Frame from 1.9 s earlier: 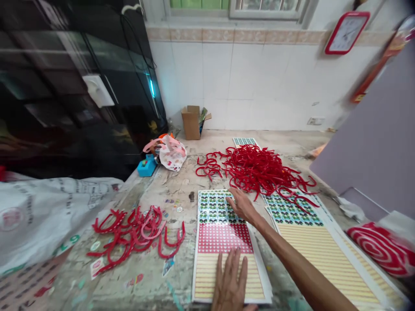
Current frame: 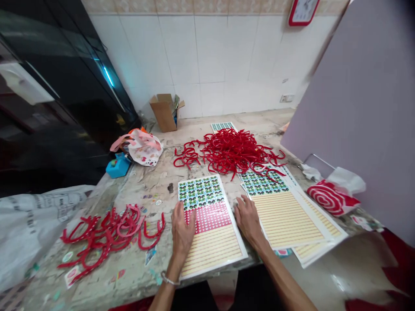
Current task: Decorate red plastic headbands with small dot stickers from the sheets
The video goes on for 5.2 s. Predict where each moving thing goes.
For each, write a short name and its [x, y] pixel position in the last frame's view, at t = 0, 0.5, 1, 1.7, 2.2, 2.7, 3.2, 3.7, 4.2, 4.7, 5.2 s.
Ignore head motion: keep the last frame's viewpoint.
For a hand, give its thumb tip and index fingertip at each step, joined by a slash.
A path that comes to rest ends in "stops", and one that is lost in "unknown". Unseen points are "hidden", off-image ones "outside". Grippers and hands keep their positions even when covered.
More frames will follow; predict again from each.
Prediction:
small yellow craft knife: [233, 201] [233, 201] [233, 201] [233, 201] [233, 201] [233, 198] [234, 195] [235, 189] [187, 229] stops
red plastic headband: hidden hidden [244, 165] [259, 165] [240, 203] [232, 210] [186, 215] [180, 224] [176, 218] stops
left hand: [194, 212]/[185, 201] [223, 231]/[221, 216] [223, 231]/[220, 217] [222, 230]/[221, 216] [224, 228]/[225, 216] [222, 231]/[227, 234] [186, 238]/[188, 238] [182, 247]/[184, 247] [177, 235]/[180, 233] stops
right hand: [235, 206]/[234, 198] [238, 198]/[232, 197] [236, 169]/[236, 167] [265, 159]/[262, 159] [239, 193]/[237, 198] [231, 197]/[229, 200] [234, 195]/[235, 195] [234, 191]/[234, 189] [192, 228]/[190, 230] [187, 230]/[188, 232] [183, 233]/[189, 232]

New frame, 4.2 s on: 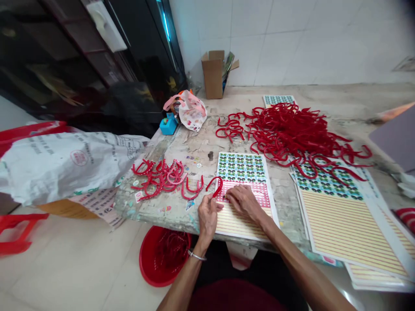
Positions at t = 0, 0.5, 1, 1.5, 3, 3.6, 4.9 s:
small yellow craft knife: [227, 197] [223, 197] [227, 197] [348, 175] hidden hidden hidden
red plastic headband: [217, 183] [217, 183] [217, 183] [222, 185] [270, 174] [270, 192] [267, 194]
red polka-dot sticker strip: hidden hidden hidden hidden [290, 198] [288, 191] [288, 187]
left hand: [216, 198]/[217, 197] [216, 199]/[217, 197] [216, 198]/[218, 198] [222, 201]/[222, 198] [267, 196]/[269, 195] [272, 206]/[274, 208] [270, 205]/[274, 213]
right hand: [230, 197]/[227, 199] [225, 197]/[224, 199] [222, 198]/[227, 200] [370, 172]/[365, 178] [285, 197]/[280, 197] [281, 196]/[277, 196] [274, 196]/[271, 196]

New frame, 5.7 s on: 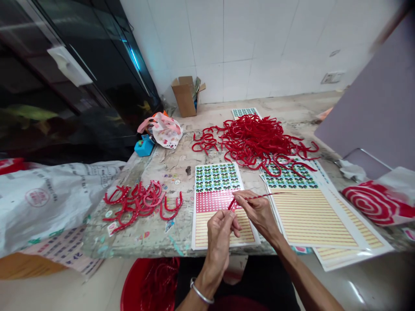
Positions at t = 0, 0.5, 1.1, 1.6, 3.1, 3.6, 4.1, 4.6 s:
red plastic headband: [233, 203] [234, 203] [238, 210] [239, 210] [238, 217] [240, 216] stops
red polka-dot sticker strip: [255, 198] [248, 193] [253, 197] [249, 194] hidden [242, 217] stops
left hand: [234, 212]/[237, 223] [234, 215]/[237, 225] [244, 214]/[246, 220] [240, 214]/[247, 220] [243, 223]/[249, 226] [241, 233]/[246, 231] [239, 234]/[244, 233] [237, 231]/[244, 234]
right hand: [238, 199]/[231, 200] [240, 195]/[233, 196] [240, 206]/[232, 202] [244, 200]/[235, 202] [239, 219]/[230, 209] [239, 222]/[235, 200] [240, 222]/[236, 213] [251, 203]/[239, 203]

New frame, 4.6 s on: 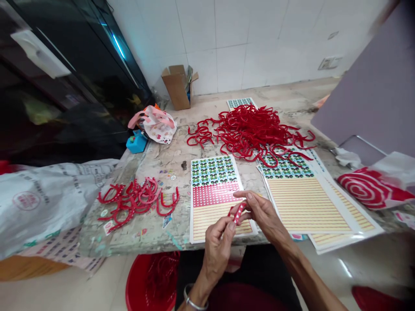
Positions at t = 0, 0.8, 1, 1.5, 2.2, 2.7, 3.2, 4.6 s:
left hand: [233, 224]/[240, 227] [238, 226]/[242, 216] [241, 228]/[243, 216] [242, 229]/[245, 215] [241, 223]/[245, 213] [241, 224]/[245, 213] [246, 225]/[248, 215] [237, 218]/[243, 220]
right hand: [247, 196]/[235, 196] [248, 206]/[243, 203] [247, 209]/[244, 212] [246, 209]/[248, 214] [247, 206]/[248, 212] [248, 210]/[249, 217] [250, 208]/[251, 213] [241, 204]/[240, 214]

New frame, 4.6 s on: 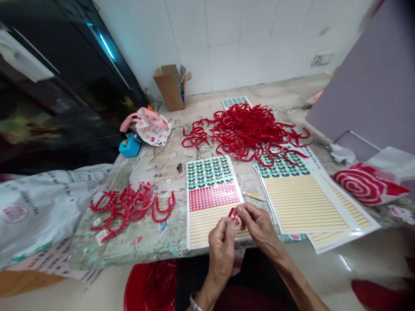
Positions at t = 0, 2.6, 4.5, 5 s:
red plastic headband: [233, 214] [157, 197] stops
left hand: [234, 223]/[240, 225] [186, 202]/[181, 188] [187, 197]/[185, 189] [186, 197]/[186, 190]
right hand: [237, 208]/[237, 219] [191, 211]/[190, 217] unknown

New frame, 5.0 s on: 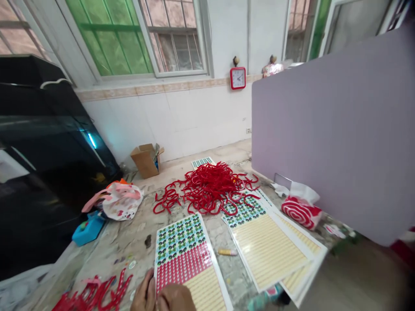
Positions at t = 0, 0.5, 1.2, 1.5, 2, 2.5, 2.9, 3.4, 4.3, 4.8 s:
small yellow craft knife: [226, 252] [226, 252] [226, 252] [226, 252] [226, 252] hidden hidden hidden [223, 253] [168, 292]
red plastic headband: hidden hidden hidden [224, 213] [203, 225] [176, 261] [184, 264] [165, 276] [136, 278] [150, 279]
left hand: [151, 286]/[153, 275] [153, 287]/[155, 274] [154, 287]/[154, 273] [153, 287]/[153, 273] [146, 291]/[145, 278] [159, 289]/[167, 269] [169, 288]/[176, 283] [154, 283]/[160, 294] [135, 303]/[139, 304] [148, 301]/[155, 300]
right hand: [159, 304]/[159, 309] [164, 297]/[159, 307] [170, 285]/[165, 296] [222, 218]/[222, 213] [206, 223]/[205, 225] [179, 246]/[177, 254] [182, 247]/[179, 258] [173, 269]/[171, 280] [222, 256]/[223, 257] [166, 287]/[166, 291]

